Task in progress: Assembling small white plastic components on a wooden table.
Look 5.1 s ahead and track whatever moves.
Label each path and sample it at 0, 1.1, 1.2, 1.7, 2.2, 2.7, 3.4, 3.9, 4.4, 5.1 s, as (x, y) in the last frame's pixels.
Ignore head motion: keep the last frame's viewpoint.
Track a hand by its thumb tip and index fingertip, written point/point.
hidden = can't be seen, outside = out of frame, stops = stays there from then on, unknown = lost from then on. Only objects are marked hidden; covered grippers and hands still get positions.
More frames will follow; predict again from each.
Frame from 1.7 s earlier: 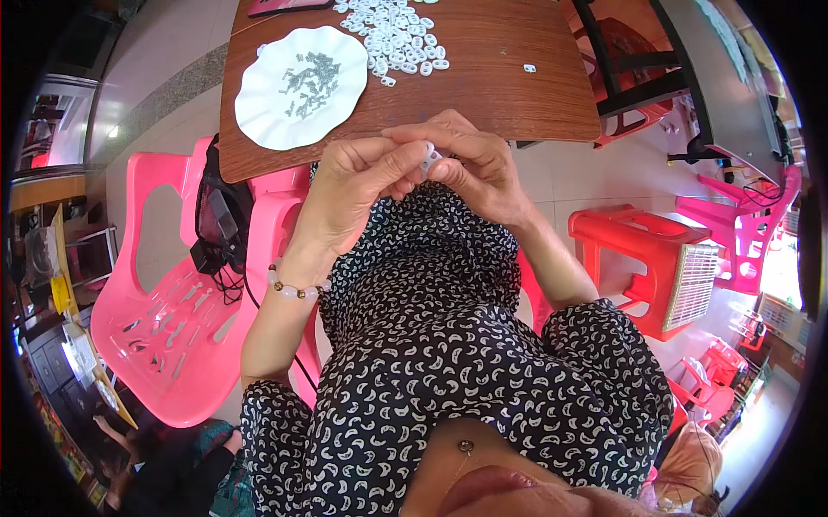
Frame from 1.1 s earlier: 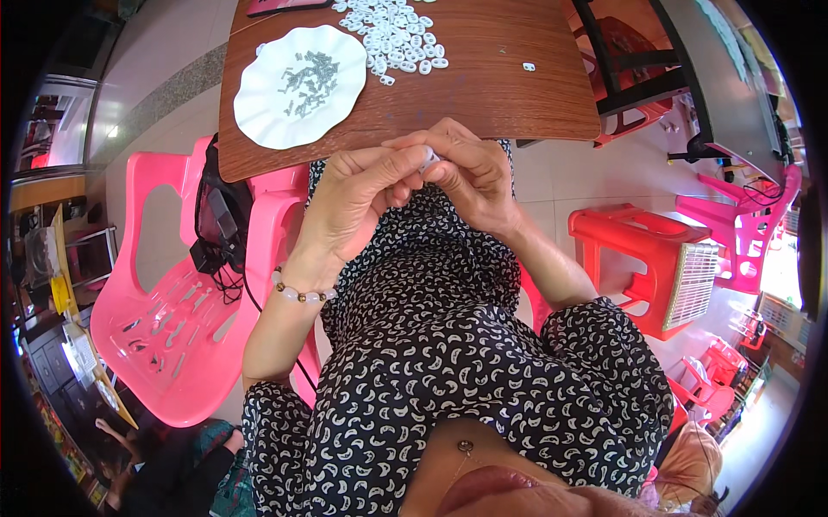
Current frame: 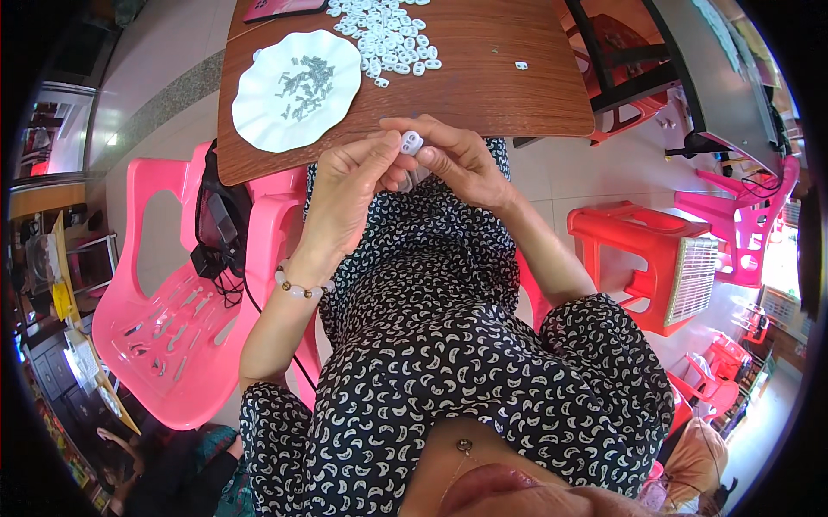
white plastic buckle assembly: (410, 142) (405, 126) (422, 94) hidden hidden hidden hidden hidden hidden hidden
small white plastic frame piece: hidden hidden hidden hidden hidden hidden (391, 35) (389, 79) (386, 143) (416, 144)
left hand: (391, 138)/(412, 148) (382, 131)/(403, 143) (377, 132)/(400, 143) (336, 156)/(359, 163) (355, 152)/(374, 163) (357, 156)/(376, 162) (363, 156)/(380, 159) (365, 129)/(385, 140) (376, 147)/(388, 152) (277, 97)/(274, 91)
right hand: (418, 153)/(391, 122) (411, 130)/(391, 118) (423, 97)/(405, 85) outside (408, 6)/outside (409, 46)/(397, 37) (402, 34)/(400, 31) (391, 134)/(384, 125) (391, 148)/(394, 137) (420, 149)/(425, 144)

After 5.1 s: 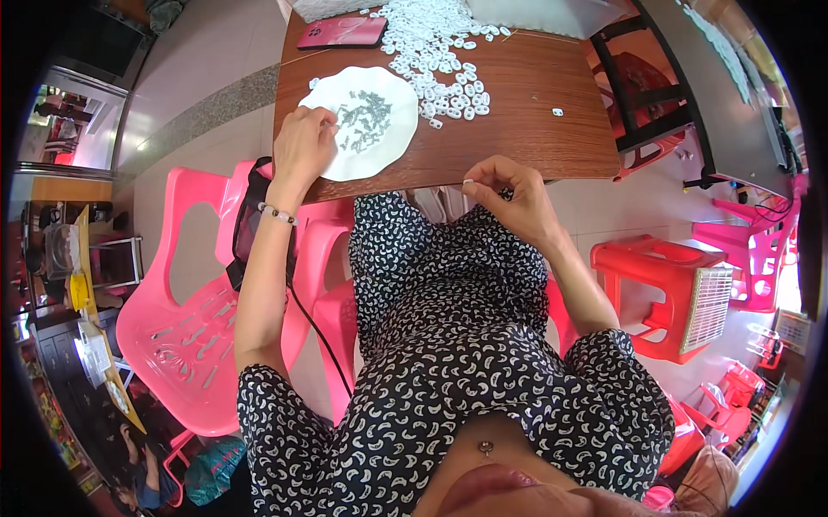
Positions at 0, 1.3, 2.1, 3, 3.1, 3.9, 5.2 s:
small white plastic frame piece: (467, 184) (450, 189) (463, 191) (463, 194) (463, 194) (459, 200) (459, 199)
left hand: (333, 127)/(330, 120) (443, 192)/(451, 203) (448, 191)/(453, 199) (449, 198)/(453, 202) stops
right hand: (471, 188)/(474, 183) (462, 200)/(461, 194) (470, 191)/(464, 191) (471, 195)/(470, 199) (471, 195)/(470, 200) (467, 200)/(469, 205) (466, 197)/(466, 206)

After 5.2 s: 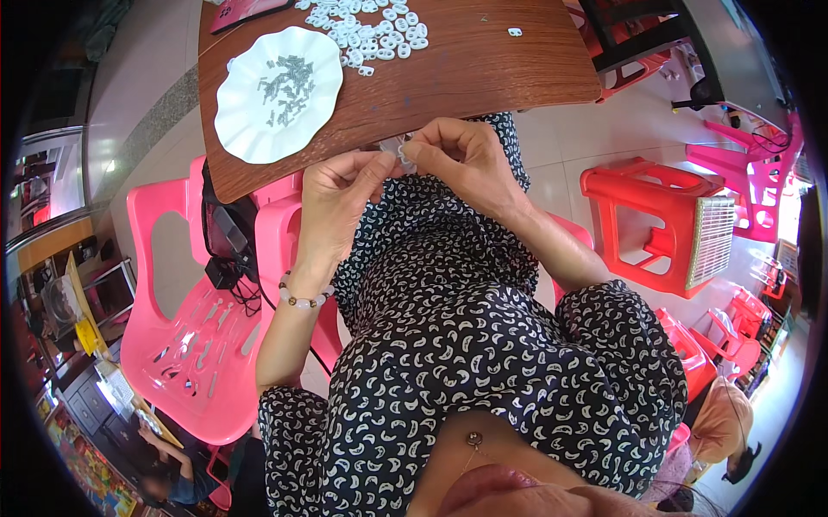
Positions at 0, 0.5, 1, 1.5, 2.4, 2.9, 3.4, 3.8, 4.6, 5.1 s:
small white plastic frame piece: (404, 153) (403, 155) (414, 140) (432, 119) (439, 123) (438, 124) (427, 135) (424, 147) (432, 161) (433, 157)
white oval plastic piece: hidden hidden hidden (388, 54) (401, 105) (411, 123) (416, 134) (413, 145) (420, 156) (425, 152)
tiny metal spring: (396, 156) (399, 148) (402, 139) (422, 120) (427, 125) (427, 126) hidden hidden hidden hidden
left hand: (388, 157)/(399, 162) (388, 160)/(399, 162) (377, 136)/(393, 145) (404, 65)/(394, 54) (388, 101)/(405, 103) (395, 124)/(412, 123) (410, 134)/(418, 131) (397, 139)/(412, 140) (399, 157)/(422, 168) (404, 151)/(422, 158)
right hand: (411, 149)/(415, 158) (411, 153)/(416, 158) (423, 136)/(425, 147) (443, 118)/(444, 127) (450, 118)/(447, 131) (448, 122)/(452, 130) (436, 132)/(442, 136) (426, 147)/(415, 122) (437, 165)/(399, 145) (433, 165)/(396, 136)

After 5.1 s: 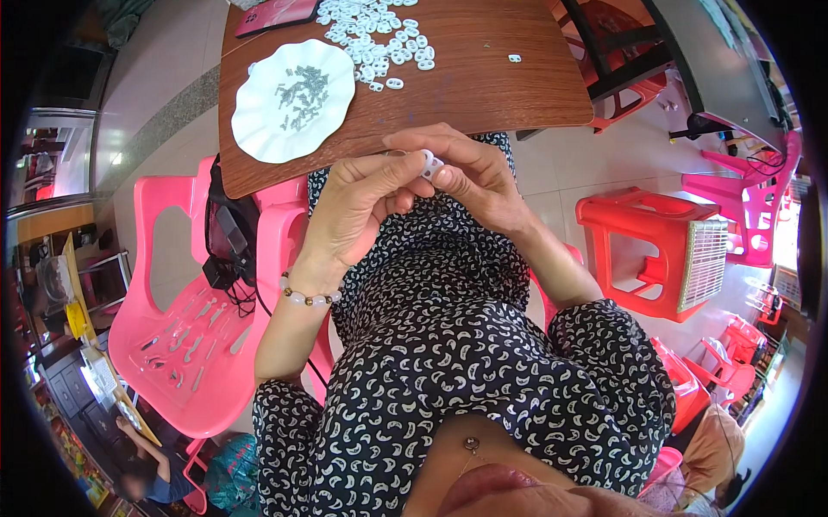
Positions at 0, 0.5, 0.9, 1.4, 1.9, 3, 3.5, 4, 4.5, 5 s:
small white plastic frame piece: (435, 167) (442, 166) (439, 162) (422, 150) (432, 152) (428, 147) (446, 107) hidden hidden hidden
white oval plastic piece: (428, 162) (437, 162) (437, 161) (421, 149) (430, 151) (427, 147) (446, 106) hidden hidden hidden
left hand: (409, 159)/(425, 168) (417, 163)/(432, 158) (420, 165)/(435, 161) (406, 149)/(429, 157) (413, 155)/(431, 164) (411, 149)/(431, 165) (396, 155)/(420, 166) (349, 170)/(372, 175) (353, 173)/(373, 179) (354, 177)/(374, 182)
right hand: (434, 173)/(402, 145) (437, 176)/(409, 153) (438, 172)/(409, 157) (445, 156)/(403, 130) (443, 158)/(405, 144) (441, 155)/(403, 138) (450, 109)/(427, 96) outside outside (441, 6)/outside

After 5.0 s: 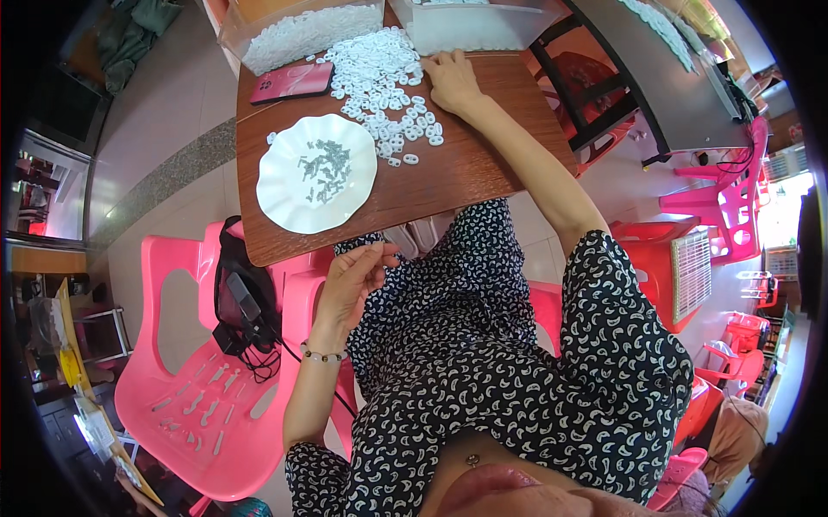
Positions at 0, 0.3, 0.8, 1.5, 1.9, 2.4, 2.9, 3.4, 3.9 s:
small white plastic frame piece: hidden hidden hidden (431, 200) (428, 211) (423, 224) (431, 216) (429, 218) (398, 199)
left hand: (376, 246)/(393, 250) (376, 244)/(393, 248) (382, 248)/(397, 250) (409, 232)/(421, 235) (447, 268)/(446, 263) (418, 232)/(424, 230) (292, 170)/(291, 169) (296, 165)/(287, 166) (340, 180)/(349, 201)
right hand: (433, 80)/(425, 66) (424, 99)/(404, 84) (436, 75)/(430, 68) (441, 188)/(434, 184) (457, 256)/(444, 247) (430, 230)/(431, 223) (440, 215)/(440, 217) (436, 220)/(437, 221) (404, 198)/(397, 191)

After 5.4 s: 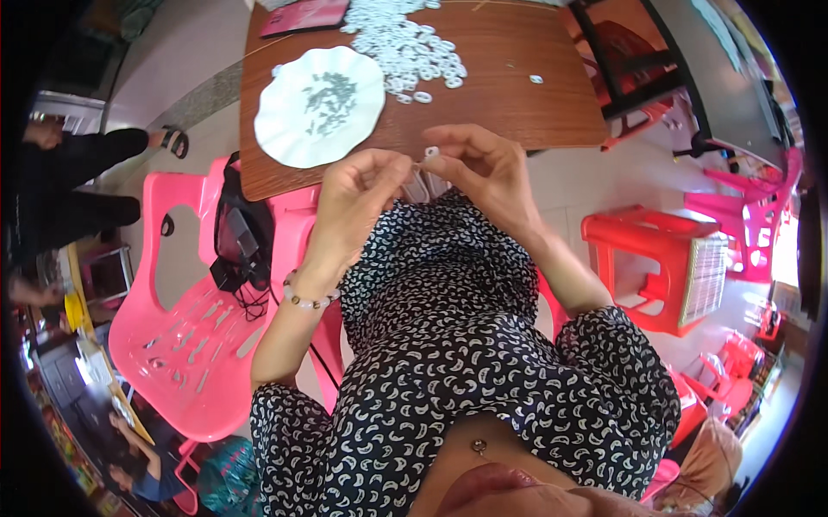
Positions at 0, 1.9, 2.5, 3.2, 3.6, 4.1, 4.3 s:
small white plastic frame piece: (431, 153) (433, 174) (434, 170) (437, 170) (439, 168) (466, 144) (467, 143)
tiny metal spring: (415, 164) (428, 174) (429, 172) (430, 171) (443, 157) (456, 142) (457, 141)
left hand: (408, 162)/(414, 167) (427, 174)/(429, 177) (416, 166)/(426, 177) (424, 170)/(429, 175) (419, 168)/(425, 171) (418, 125)/(414, 114) (432, 105)/(424, 92)
right hand: (435, 162)/(430, 141) (443, 177)/(447, 181) (445, 172)/(443, 178) (448, 171)/(446, 178) (449, 170)/(447, 177) (475, 146)/(469, 154) (476, 144)/(471, 152)

